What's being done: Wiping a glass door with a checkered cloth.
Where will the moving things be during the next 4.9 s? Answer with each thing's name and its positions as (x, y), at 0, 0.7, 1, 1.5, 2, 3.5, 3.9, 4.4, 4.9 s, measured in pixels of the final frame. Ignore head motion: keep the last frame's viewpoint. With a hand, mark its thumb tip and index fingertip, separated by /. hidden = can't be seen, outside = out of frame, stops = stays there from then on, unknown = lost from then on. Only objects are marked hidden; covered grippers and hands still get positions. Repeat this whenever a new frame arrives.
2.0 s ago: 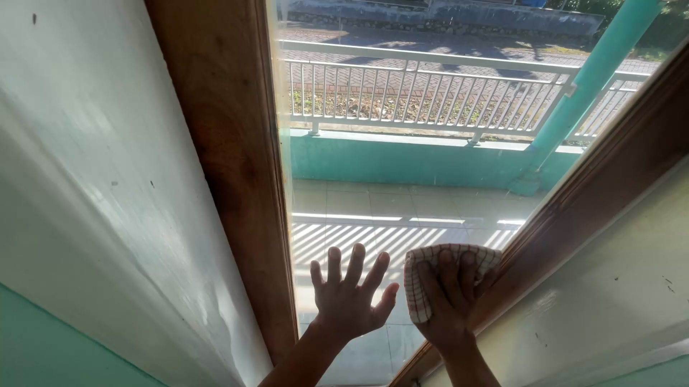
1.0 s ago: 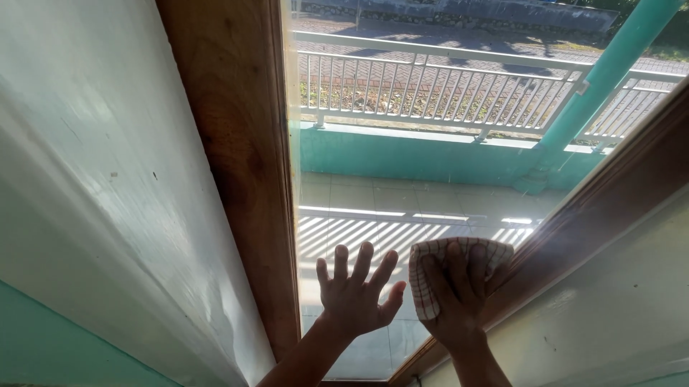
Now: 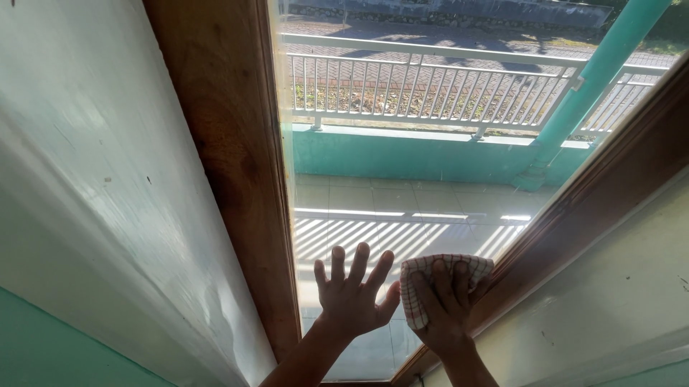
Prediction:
checkered cloth: (439, 284) (441, 282) (446, 267) (439, 270) (443, 283) (446, 267) (445, 274) (449, 282) (452, 279)
right hand: (414, 292)/(414, 275) (416, 292)/(416, 273) (417, 278)/(420, 255) (410, 281)/(413, 262) (414, 293)/(417, 272) (416, 281)/(421, 254) (417, 292)/(422, 264) (423, 299)/(424, 272) (428, 290)/(436, 269)

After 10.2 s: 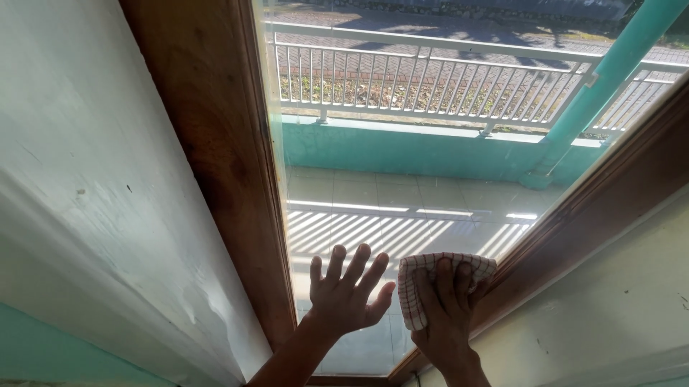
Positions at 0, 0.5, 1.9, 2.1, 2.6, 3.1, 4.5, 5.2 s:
checkered cloth: (439, 283) (439, 291) (446, 275) (446, 274) (445, 269) (446, 275) (442, 275) (439, 285)
right hand: (419, 301)/(419, 273) (417, 311)/(421, 282) (417, 286)/(426, 262) (414, 288)/(424, 263) (414, 285)/(422, 259) (418, 291)/(425, 265) (415, 288)/(419, 266) (415, 297)/(418, 277)

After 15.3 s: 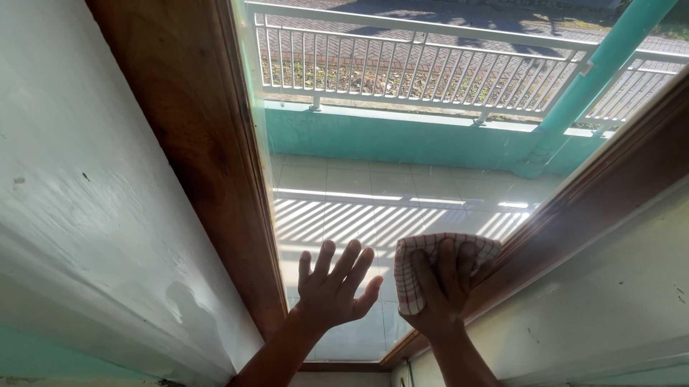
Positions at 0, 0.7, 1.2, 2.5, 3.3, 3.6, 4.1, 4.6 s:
right hand: (408, 273)/(416, 253) (412, 267)/(422, 247) (409, 270)/(416, 251) (407, 273)/(414, 249) (408, 279)/(414, 255) (409, 280)/(416, 257) (408, 285)/(422, 263) (416, 288)/(426, 260)

